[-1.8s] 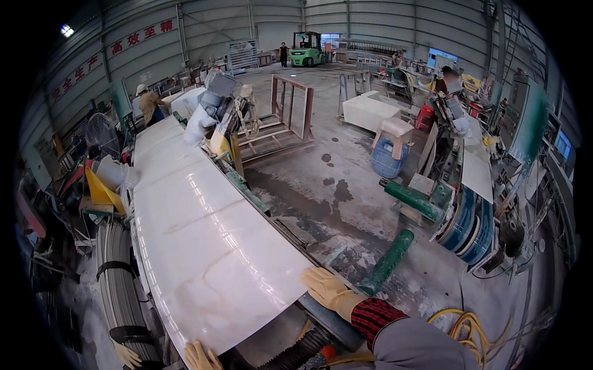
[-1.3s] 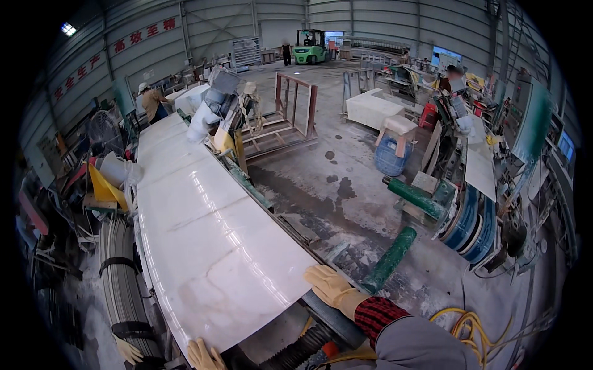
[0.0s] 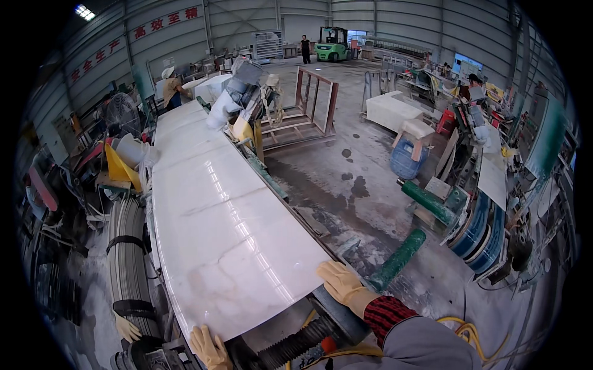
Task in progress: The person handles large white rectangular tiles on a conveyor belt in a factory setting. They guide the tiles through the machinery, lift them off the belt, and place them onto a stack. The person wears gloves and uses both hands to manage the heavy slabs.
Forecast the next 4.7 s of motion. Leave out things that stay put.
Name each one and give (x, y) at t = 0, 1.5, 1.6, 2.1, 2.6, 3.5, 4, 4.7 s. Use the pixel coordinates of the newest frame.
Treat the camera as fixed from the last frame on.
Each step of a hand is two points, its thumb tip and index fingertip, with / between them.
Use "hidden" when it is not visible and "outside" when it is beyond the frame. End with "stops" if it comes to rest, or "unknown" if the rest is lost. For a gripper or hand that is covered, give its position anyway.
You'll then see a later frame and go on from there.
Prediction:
white marble tile with faint brown patches: (246, 272) (246, 272) (246, 272) (246, 272) (246, 272) (246, 272) (246, 272) (254, 290)
left hand: (216, 339)/(203, 328) (223, 343)/(208, 332) (223, 343)/(209, 333) (223, 344)/(209, 334) (224, 345)/(210, 336) (227, 349)/(212, 339) (228, 351)/(213, 340) (225, 354)/(211, 344)
right hand: (326, 281)/(320, 272) (331, 284)/(326, 276) (331, 285)/(325, 276) (332, 287)/(327, 278) (333, 288)/(328, 279) (336, 291)/(330, 281) (338, 293)/(332, 282) (339, 297)/(334, 285)

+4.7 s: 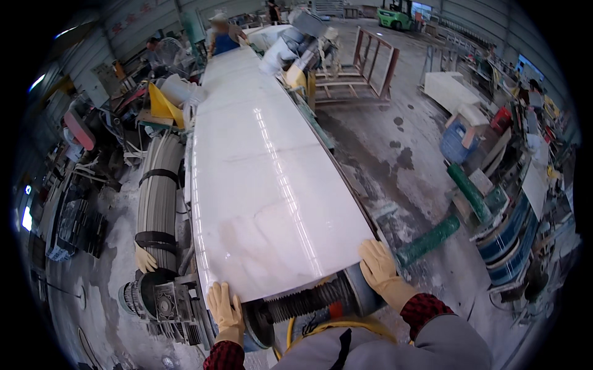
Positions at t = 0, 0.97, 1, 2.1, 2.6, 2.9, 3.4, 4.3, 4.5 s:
white marble tile with faint brown patches: (281, 236) (288, 286) (289, 290) (422, 262) (491, 274) (492, 273) (507, 247) (521, 224) (521, 223)
left hand: (236, 298)/(224, 285) (252, 328)/(242, 311) (255, 332)/(244, 313) (345, 278)/(329, 273) (464, 255)/(456, 260) (475, 249)/(466, 257) (485, 229)/(480, 236) (483, 242)/(480, 255) (485, 239)/(481, 253)
right hand: (363, 262)/(362, 248) (302, 309)/(304, 308) (305, 317)/(307, 316) (386, 315)/(382, 313) (502, 292)/(497, 290) (498, 289)/(494, 290) (512, 269)/(506, 269) (498, 284)/(488, 283) (503, 277)/(491, 278)

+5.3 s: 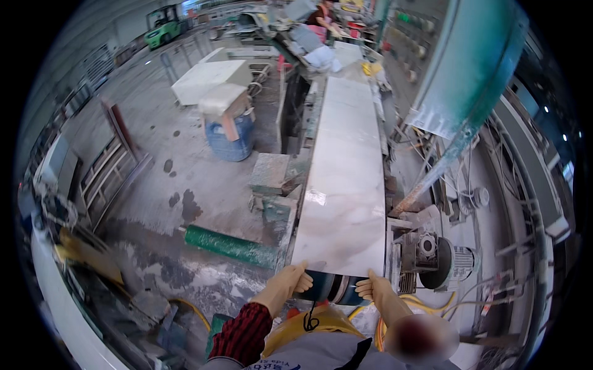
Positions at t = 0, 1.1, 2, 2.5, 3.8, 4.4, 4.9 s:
white marble tile with faint brown patches: (343, 196) (281, 173) stops
white marble tile with a long brown vein: (88, 340) (88, 340) outside outside outside outside outside
left hand: (305, 262)/(310, 279) outside unknown
right hand: (370, 268)/(357, 285) outside outside outside outside outside outside

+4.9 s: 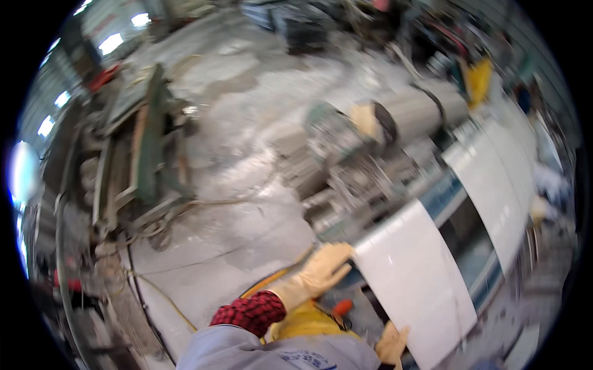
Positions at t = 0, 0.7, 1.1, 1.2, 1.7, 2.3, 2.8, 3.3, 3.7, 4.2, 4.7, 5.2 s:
white marble tile with a long brown vein: (417, 282) (422, 291) (420, 292) (419, 293) (415, 297) (417, 311) (415, 305) (416, 311) (410, 319) stops
left hand: (348, 268)/(352, 250) (379, 252)/(391, 229) (401, 235)/(409, 213) (395, 238)/(403, 216) (337, 276)/(348, 257) (358, 291)/(373, 276) (427, 285)/(442, 273) (423, 271)/(430, 272) (433, 271)/(422, 262) stops
right hand: (402, 329)/(395, 318) (392, 340)/(383, 333) (390, 341)/(385, 332) (390, 340)/(384, 332) (386, 336)/(376, 329) (389, 340)/(378, 335) (383, 348)/(367, 346) (372, 352)/(361, 345) (371, 344)/(360, 337) (369, 340)/(357, 333) (371, 344)/(360, 336) (365, 349)/(362, 340)

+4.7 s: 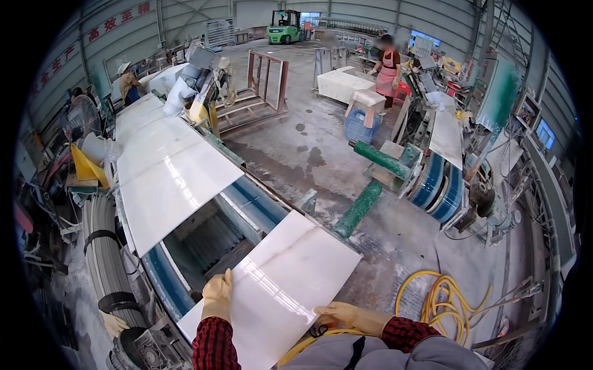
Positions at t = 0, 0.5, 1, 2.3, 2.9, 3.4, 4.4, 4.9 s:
white marble tile with a long brown vein: (273, 289) (273, 292) (273, 300) (291, 290) (405, 207) (430, 209) (430, 198) (434, 189)
left hand: (228, 269)/(225, 278) (230, 269)/(227, 279) (234, 270)/(232, 281) (250, 282)/(238, 292) (372, 196)/(354, 209) (405, 198)/(396, 211) (411, 186)/(404, 196) (413, 180)/(409, 191)
right hand: (316, 309)/(311, 318) (320, 318)/(315, 315) (323, 308)/(317, 314) (328, 312)/(322, 313) (418, 237)/(414, 236) (455, 208)/(450, 213) (444, 229)/(444, 226) (450, 216)/(442, 222)

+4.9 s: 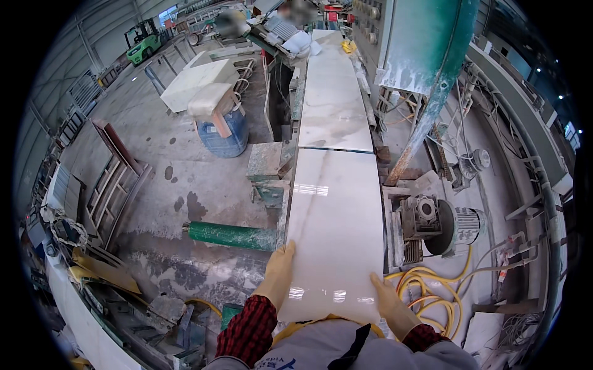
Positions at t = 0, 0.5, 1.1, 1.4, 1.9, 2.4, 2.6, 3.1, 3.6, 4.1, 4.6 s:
white marble tile with a long brown vein: (335, 233) (338, 227) (336, 225) (335, 219) (336, 213) (333, 201) (334, 200) (327, 232) (336, 223) (334, 208) (334, 208)
left hand: (291, 242)/(296, 253) (293, 233)/(296, 246) (295, 228)/(296, 242) (296, 226)/(292, 236) (319, 240)/(316, 218) (332, 236)/(328, 213) (331, 231)/(325, 210) (258, 309)/(245, 297) (263, 340)/(247, 333) outside outside
right hand: (373, 275)/(366, 277) (373, 266)/(365, 268) (373, 260)/(367, 262) (373, 257)/(366, 260) (379, 258)/(385, 259) (343, 224)/(349, 199) (343, 218)/(349, 193) (300, 279)/(293, 261) (302, 265)/(292, 253) (354, 253)/(342, 246) (343, 291)/(336, 285)

